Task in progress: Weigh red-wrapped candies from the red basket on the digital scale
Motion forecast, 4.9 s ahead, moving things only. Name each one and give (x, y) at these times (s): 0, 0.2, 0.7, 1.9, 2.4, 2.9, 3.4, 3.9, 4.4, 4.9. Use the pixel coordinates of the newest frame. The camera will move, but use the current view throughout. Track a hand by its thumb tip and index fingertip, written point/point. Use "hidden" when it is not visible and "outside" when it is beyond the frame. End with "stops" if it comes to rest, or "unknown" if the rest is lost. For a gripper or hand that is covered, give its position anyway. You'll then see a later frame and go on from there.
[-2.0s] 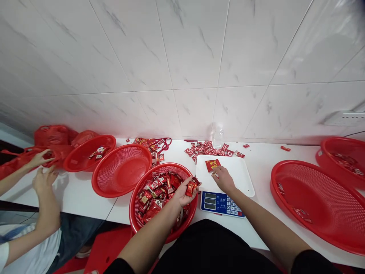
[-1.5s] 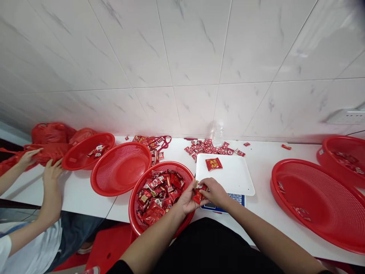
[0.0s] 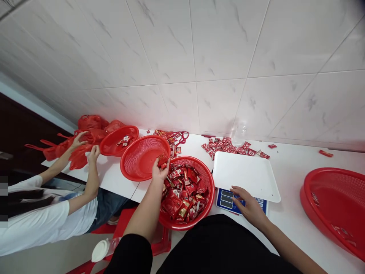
red and white wrapped candy: hidden hidden hidden hidden hidden hidden (208, 174) (230, 175) hidden hidden
left hand: (159, 159)/(161, 157) (154, 159)/(157, 158) (202, 186)/(201, 182) (198, 178)/(200, 176) (208, 166)/(206, 163) (207, 170)/(205, 166) (204, 169)/(203, 164) (224, 171)/(220, 165) (203, 189)/(202, 179) (202, 183)/(204, 178)
right hand: (234, 198)/(229, 190) (237, 203)/(232, 196) (230, 214)/(231, 217) (249, 196)/(247, 192) (247, 198)/(245, 195) (247, 200)/(244, 197) (241, 195)/(238, 192) (229, 180)/(227, 185) (235, 164)/(231, 162) (237, 196)/(233, 187)

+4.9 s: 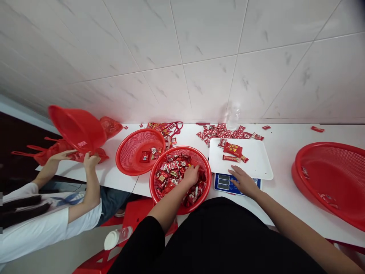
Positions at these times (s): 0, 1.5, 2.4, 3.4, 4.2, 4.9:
large red packet with gold print: (233, 149) (233, 149) (233, 149) (233, 149) (233, 148) (217, 169)
left hand: (199, 171)/(200, 165) (205, 161)/(206, 159) (197, 176)/(195, 166) (196, 169)/(195, 162) (217, 160)/(216, 156) unknown
right hand: (232, 179)/(228, 170) (232, 157)/(233, 149) (223, 157)/(222, 149) (245, 165)/(244, 158) (229, 151)/(230, 147) (210, 174)/(210, 159)

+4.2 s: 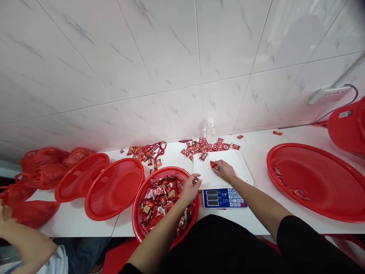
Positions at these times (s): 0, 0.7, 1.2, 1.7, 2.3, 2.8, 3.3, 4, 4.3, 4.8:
large red packet with gold print: (214, 165) (200, 192) (155, 182) (141, 189) (124, 199) stops
small dark red and white candy: (203, 156) (203, 156) (203, 156) (203, 156) (204, 156) (194, 162) (139, 177) hidden hidden hidden
right hand: (213, 168)/(213, 164) (196, 197)/(194, 181) (216, 196)/(213, 182) (226, 193)/(225, 182) (228, 195)/(227, 184) (228, 198)/(227, 187) (228, 200)/(227, 189) (228, 199)/(227, 188) (227, 197)/(226, 187) (215, 188)/(215, 186)

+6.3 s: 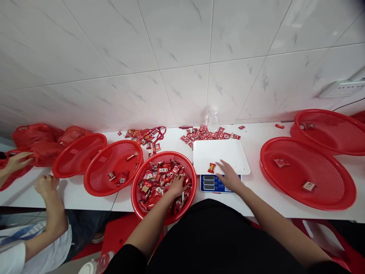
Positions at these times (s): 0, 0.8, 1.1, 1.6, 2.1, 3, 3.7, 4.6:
bunch of red-wrapped candies: hidden hidden hidden (173, 165) (202, 159) (212, 157) (206, 151) (216, 149)
left hand: (188, 187)/(186, 177) (186, 175)/(179, 166) (190, 185)/(184, 171) (178, 166)/(176, 166) (205, 160)/(203, 164) (203, 158)/(202, 158) (190, 182)/(190, 179) (188, 181)/(189, 179)
right hand: (219, 173)/(218, 163) (275, 168)/(279, 164) (236, 170)/(236, 166) (226, 175)/(224, 172) (208, 172)/(205, 169) (222, 165)/(220, 162) (217, 162)/(219, 153) (205, 157)/(209, 152)

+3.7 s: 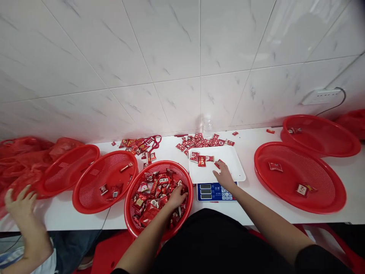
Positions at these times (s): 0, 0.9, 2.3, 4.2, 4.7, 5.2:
bunch of red-wrapped candies: (202, 160) (212, 157) (271, 163) (265, 170) stops
left hand: (187, 193)/(187, 189) (186, 192)/(186, 189) (185, 191)/(185, 190) (180, 184)/(179, 182) (186, 192)/(185, 186) (184, 197)/(186, 188)
right hand: (214, 171)/(216, 161) (202, 166)/(205, 161) (265, 162)/(271, 159) (240, 175)/(239, 167) (223, 185)/(221, 177) (225, 188)/(222, 180)

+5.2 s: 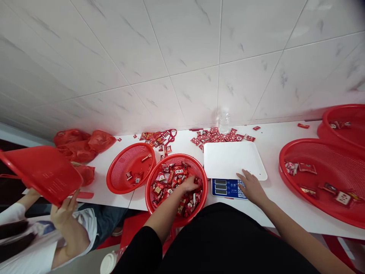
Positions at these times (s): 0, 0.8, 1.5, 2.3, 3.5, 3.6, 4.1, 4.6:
red-wrapped candy: hidden (200, 163) (223, 171) stops
left hand: (198, 188)/(200, 179) (203, 170)/(202, 161) (190, 174)/(186, 164) (198, 171)/(194, 167) (216, 162)/(212, 154) (214, 162)/(210, 156) (197, 165)/(198, 165) (195, 185)/(197, 181)

